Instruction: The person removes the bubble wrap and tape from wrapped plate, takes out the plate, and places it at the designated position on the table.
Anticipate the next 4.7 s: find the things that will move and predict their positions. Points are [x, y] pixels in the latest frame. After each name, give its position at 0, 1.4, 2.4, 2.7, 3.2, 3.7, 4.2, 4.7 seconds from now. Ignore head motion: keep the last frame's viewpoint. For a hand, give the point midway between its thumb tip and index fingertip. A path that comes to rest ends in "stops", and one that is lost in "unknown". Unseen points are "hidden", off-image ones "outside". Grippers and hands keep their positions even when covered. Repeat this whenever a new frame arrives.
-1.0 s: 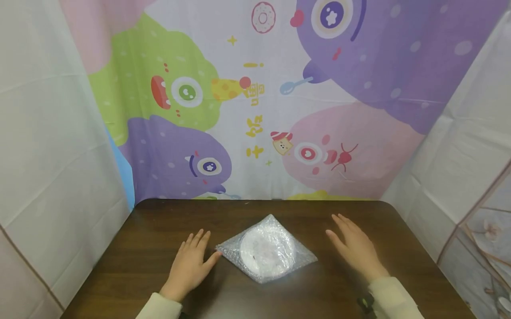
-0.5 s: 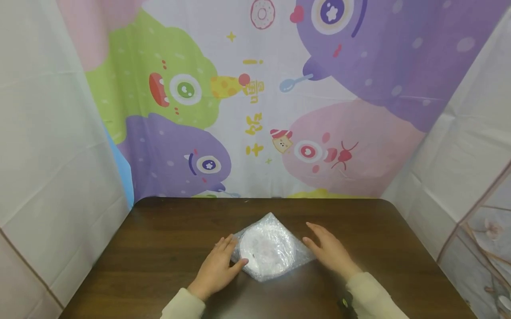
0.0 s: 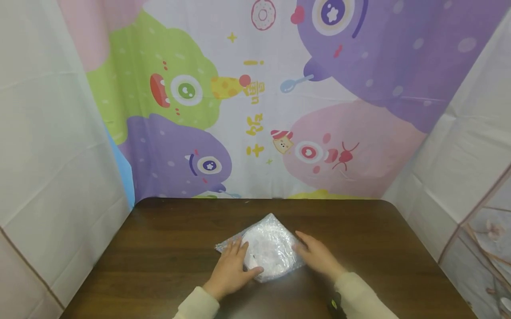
right hand: [290, 234] [292, 242] [286, 262] [287, 262] [288, 264] [288, 264] [287, 262] [285, 259]

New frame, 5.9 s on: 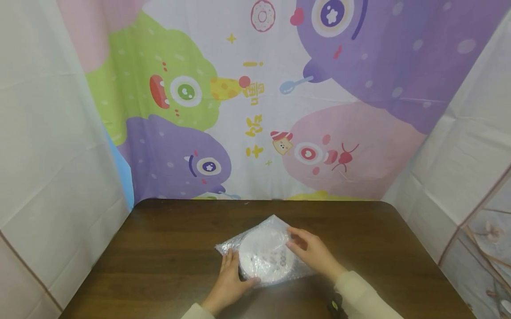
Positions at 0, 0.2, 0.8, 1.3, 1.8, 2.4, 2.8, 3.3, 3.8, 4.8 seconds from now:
clear bubble wrap sheet: [267, 253] [267, 252] [267, 251] [265, 248] [260, 241] stops
right hand: [283, 232] [283, 229] [279, 217] [272, 206] [266, 203] [262, 220] [270, 219] [280, 232] [283, 237] [290, 233]

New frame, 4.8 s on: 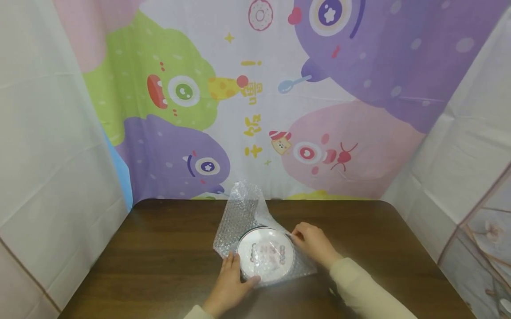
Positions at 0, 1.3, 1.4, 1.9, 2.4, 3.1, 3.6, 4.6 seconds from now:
right hand: [289, 233] [306, 225] [306, 226] [306, 228] [307, 229] [303, 212] [289, 227] [284, 232]

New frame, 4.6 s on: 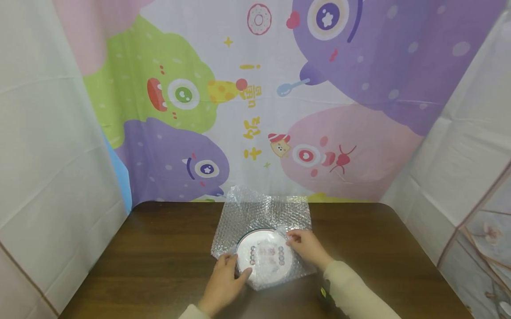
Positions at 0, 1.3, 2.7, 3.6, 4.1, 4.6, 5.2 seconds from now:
clear bubble wrap sheet: [264, 239] [264, 240] [266, 242] [267, 248] [266, 250] hidden hidden
right hand: [283, 235] [291, 236] [311, 260] [313, 284] [303, 294] [303, 269] [302, 231]

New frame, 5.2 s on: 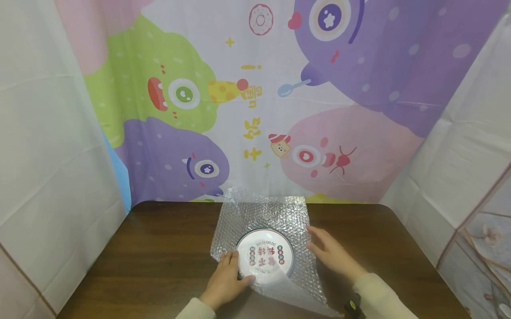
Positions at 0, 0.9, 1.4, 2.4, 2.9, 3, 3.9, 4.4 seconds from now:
right hand: [301, 232] [294, 248] [292, 254] unknown

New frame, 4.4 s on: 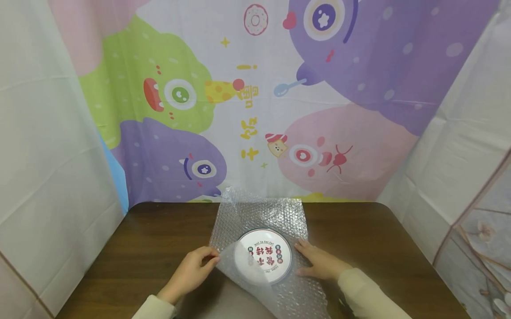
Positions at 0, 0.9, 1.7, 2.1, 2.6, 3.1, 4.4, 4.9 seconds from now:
left hand: [220, 254] [211, 270] [217, 278] [222, 287] [223, 295] [226, 284] [233, 273] unknown

